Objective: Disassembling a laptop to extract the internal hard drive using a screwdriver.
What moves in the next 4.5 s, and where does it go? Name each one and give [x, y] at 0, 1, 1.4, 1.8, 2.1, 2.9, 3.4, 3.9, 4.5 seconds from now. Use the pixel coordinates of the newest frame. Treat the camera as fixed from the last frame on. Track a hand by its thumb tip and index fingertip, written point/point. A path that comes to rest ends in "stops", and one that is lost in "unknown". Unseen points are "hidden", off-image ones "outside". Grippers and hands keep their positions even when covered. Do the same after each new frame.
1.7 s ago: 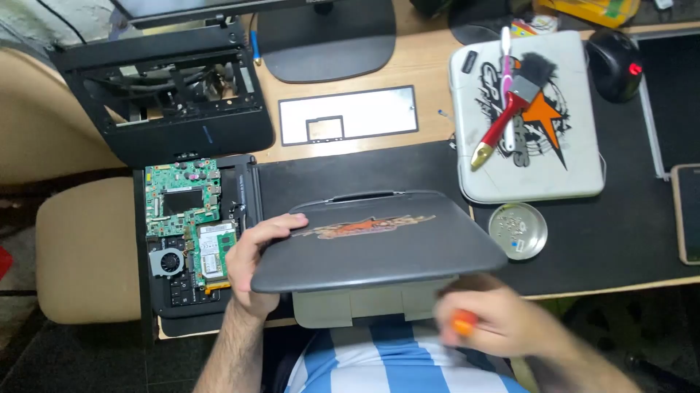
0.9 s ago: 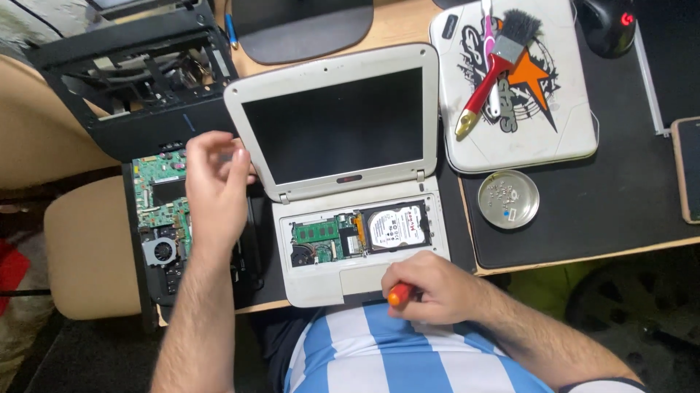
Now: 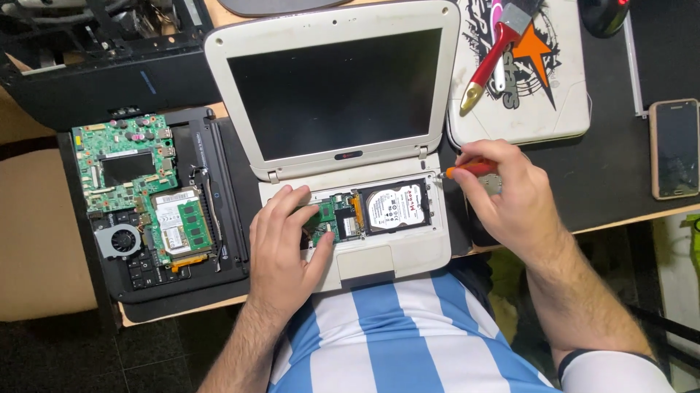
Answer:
red and orange screwdriver: [466, 170] hidden hidden hidden hidden hidden hidden hidden [450, 165]
left hand: [329, 231]/[317, 208] [328, 232]/[316, 205] [329, 232]/[315, 205] [329, 232]/[315, 206] [329, 232]/[316, 207] [333, 233]/[319, 206] [334, 233]/[320, 205] [336, 235]/[320, 206] [403, 247]/[397, 205]
right hand: [460, 169]/[469, 146] [441, 178]/[437, 160] [441, 203]/[417, 165] [448, 189]/[431, 169] [449, 196]/[421, 167] [444, 176]/[446, 165] [435, 190]/[431, 166] [440, 175]/[437, 163] [439, 175]/[433, 159]

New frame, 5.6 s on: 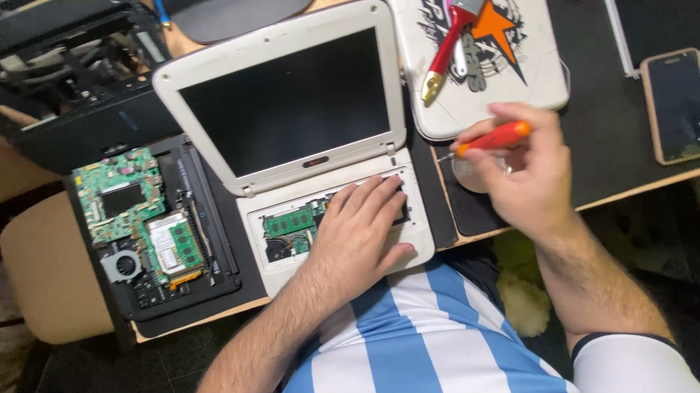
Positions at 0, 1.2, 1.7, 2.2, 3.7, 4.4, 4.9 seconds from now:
red and orange screwdriver: [487, 141] [509, 173] [434, 222] [419, 225] [436, 225] stops
left hand: [411, 248]/[402, 195] [293, 260]/[289, 261] [293, 255]/[294, 256] stops
right hand: [467, 146]/[492, 106] [490, 178]/[501, 169] [418, 222]/[428, 203] [438, 230]/[411, 221] [452, 214]/[421, 214] [445, 216]/[414, 230] [437, 239]/[425, 208]

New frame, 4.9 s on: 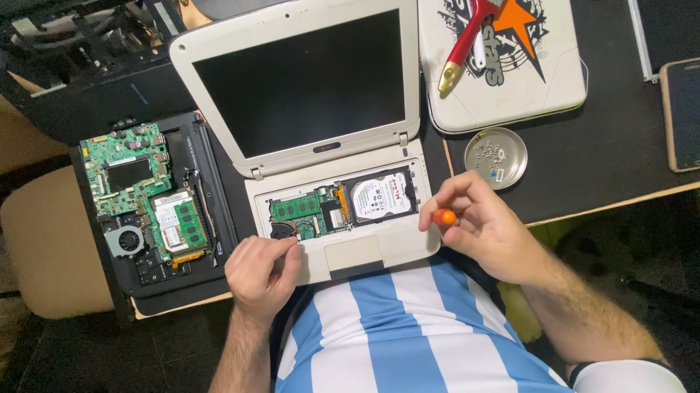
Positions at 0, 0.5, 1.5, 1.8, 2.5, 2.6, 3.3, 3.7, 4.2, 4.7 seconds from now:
red and orange screwdriver: [441, 217] [444, 209] [456, 200] [539, 164] [571, 143] [560, 147] [319, 205] [270, 181] [270, 189] [259, 193]
left hand: [297, 241]/[300, 242] [297, 241]/[299, 241] [294, 239]/[299, 239] [295, 241]/[295, 245] [286, 243]/[286, 240] [269, 243]/[273, 240] [273, 251]/[264, 242] [282, 253]/[265, 231] stops
right hand: [444, 230]/[434, 199] [450, 210]/[426, 207] [478, 203]/[447, 180] [557, 162]/[559, 151] [541, 138]/[559, 138] [531, 141]/[548, 142] [313, 218]/[300, 181] [274, 189]/[248, 163] [271, 194]/[257, 181] [261, 199]/[249, 191]

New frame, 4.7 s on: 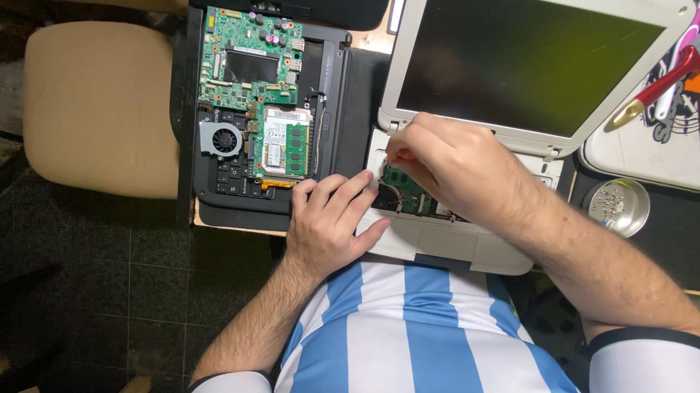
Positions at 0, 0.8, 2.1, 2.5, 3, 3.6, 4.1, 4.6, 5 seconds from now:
red and orange screwdriver: [400, 154] hidden hidden hidden hidden hidden [528, 166] [698, 228] outside
left hand: [391, 220]/[375, 191] [390, 216]/[371, 190] [389, 216]/[372, 193] [391, 216]/[374, 190] [390, 216]/[373, 192] [389, 214]/[374, 189] [388, 217]/[373, 193] [389, 203]/[373, 186] [388, 203]/[373, 187]
right hand: [396, 160]/[394, 148] [376, 169]/[407, 153] [371, 171]/[394, 141] [388, 160]/[400, 149] [393, 162]/[385, 143] [406, 153]/[392, 146] [503, 173]/[540, 120] [694, 218]/[681, 215] outside

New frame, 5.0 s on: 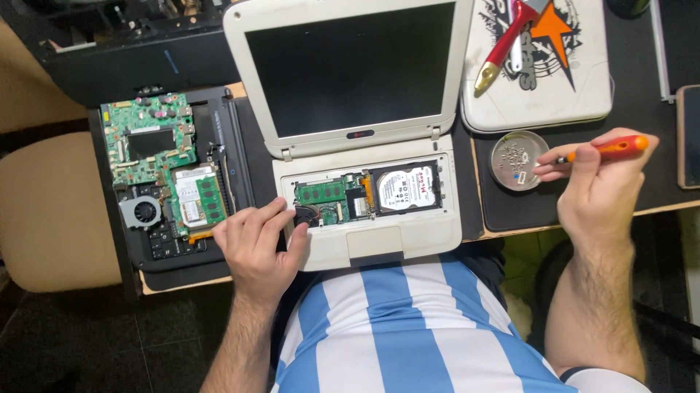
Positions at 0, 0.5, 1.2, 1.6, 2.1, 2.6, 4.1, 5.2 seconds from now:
red and orange screwdriver: [597, 152] [430, 162] [383, 155] [372, 170] [374, 160] hidden hidden hidden
right hand: [591, 139]/[598, 147] [410, 169]/[426, 141] [370, 161]/[377, 127] [371, 174]/[357, 161] [364, 164]/[361, 152] [361, 164]/[371, 157] [386, 174]/[347, 164] [364, 167]/[359, 141]

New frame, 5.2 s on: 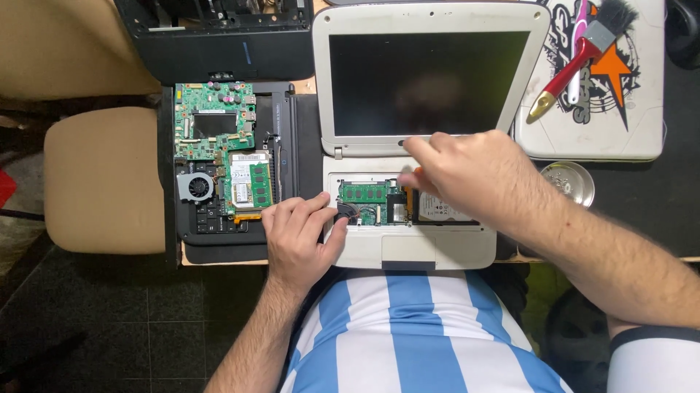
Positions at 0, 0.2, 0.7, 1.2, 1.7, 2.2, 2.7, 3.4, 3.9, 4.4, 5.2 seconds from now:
red and orange screwdriver: hidden hidden [429, 171] [441, 160] [527, 167] [662, 190] [579, 211] [520, 181] [516, 181] [515, 188] [522, 173]
right hand: [417, 173]/[415, 149] [424, 185]/[403, 167] [418, 176]/[418, 156] [436, 169]/[440, 135] [511, 173]/[512, 157] [652, 185]/[655, 186] [558, 210]/[557, 204] [508, 185]/[551, 161] [503, 182]/[544, 160] [508, 193]/[521, 175] [548, 168]/[518, 146]

